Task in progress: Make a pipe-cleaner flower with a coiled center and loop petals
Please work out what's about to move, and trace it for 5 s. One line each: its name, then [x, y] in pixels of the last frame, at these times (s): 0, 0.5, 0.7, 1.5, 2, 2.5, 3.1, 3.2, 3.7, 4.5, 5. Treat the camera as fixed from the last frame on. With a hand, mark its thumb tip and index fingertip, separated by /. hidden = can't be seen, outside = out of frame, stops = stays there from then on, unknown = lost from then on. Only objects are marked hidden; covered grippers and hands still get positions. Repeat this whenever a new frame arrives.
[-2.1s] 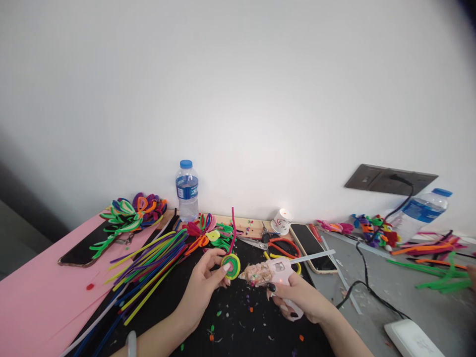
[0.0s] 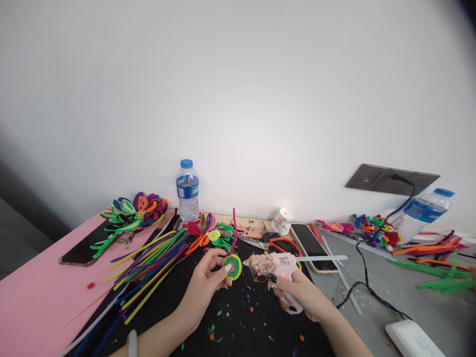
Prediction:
green and yellow pipe-cleaner coil with magenta tail: [233, 267] [234, 270] [232, 267] [235, 272] [237, 276] stops
left hand: [231, 264]/[228, 257] [233, 266]/[231, 259] [231, 264]/[229, 257] [234, 268]/[232, 262] [236, 272]/[234, 267] [238, 275]/[236, 269] stops

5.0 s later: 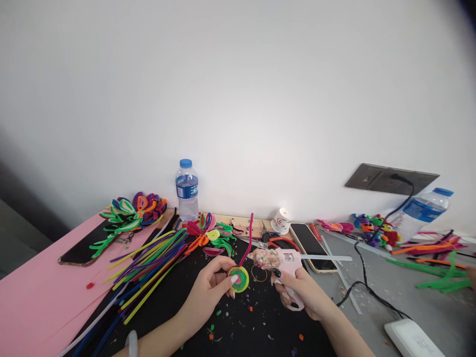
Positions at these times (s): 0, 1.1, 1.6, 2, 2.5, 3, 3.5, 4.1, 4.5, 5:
green and yellow pipe-cleaner coil with magenta tail: [239, 279] [238, 279] [238, 280] [239, 279] [239, 279] [239, 280] [244, 291] [234, 268] [232, 266] [231, 265]
pink hot glue gun: [286, 265] [288, 263] [291, 260] [312, 241] [357, 251] [359, 256] [363, 265] [363, 265] [363, 265] hidden
left hand: [238, 276]/[236, 269] [237, 275]/[235, 269] [238, 276]/[236, 269] [238, 275]/[236, 268] [237, 275]/[237, 268] [238, 274]/[237, 269] [244, 287]/[243, 281] [233, 264]/[232, 259] [231, 261]/[230, 254] [231, 261]/[229, 253]
right hand: [278, 269]/[278, 280] [279, 266]/[278, 275] [280, 263]/[278, 271] [297, 247]/[299, 260] [354, 257]/[360, 261] unknown

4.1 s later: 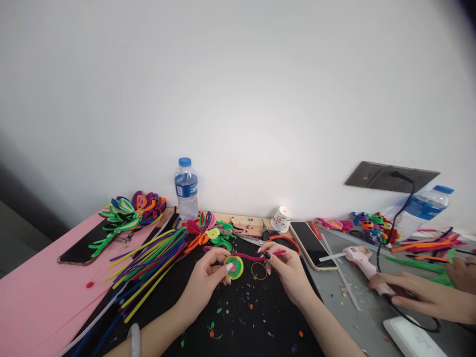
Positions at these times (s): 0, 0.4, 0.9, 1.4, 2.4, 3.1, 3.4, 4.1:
right hand: [266, 252]/[268, 262] [261, 259]/[265, 267] [256, 263]/[260, 273] [252, 268]/[257, 277] [248, 271]/[253, 279] [248, 271]/[251, 279] [247, 270]/[250, 278] [242, 283]/[243, 282]

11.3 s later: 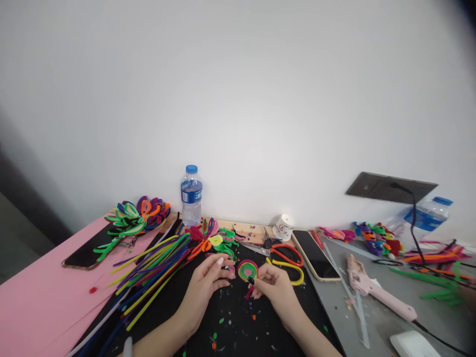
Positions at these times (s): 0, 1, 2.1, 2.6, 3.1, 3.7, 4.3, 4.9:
left hand: [225, 259]/[229, 258] [238, 275]/[224, 269] [227, 269]/[223, 271] [226, 274]/[223, 271] [227, 271]/[222, 269] [229, 266]/[229, 264] [228, 266]/[224, 271] [222, 275]/[224, 269]

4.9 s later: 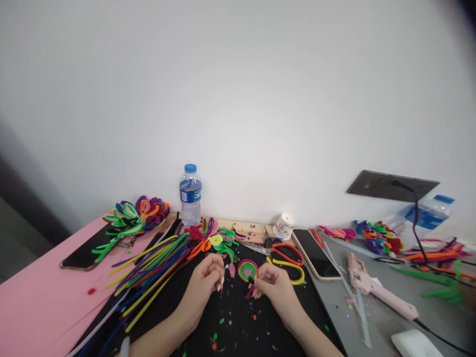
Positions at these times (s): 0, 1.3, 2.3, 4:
green and yellow pipe-cleaner coil with magenta tail: [248, 271] [241, 289] [236, 280] [233, 273]
left hand: [222, 275]/[224, 270] [241, 290]/[248, 286] [240, 277]/[237, 270] [236, 268]/[232, 261]
right hand: [250, 279]/[258, 281] [245, 299]/[250, 295] [254, 280]/[254, 271] [364, 268]/[360, 258]

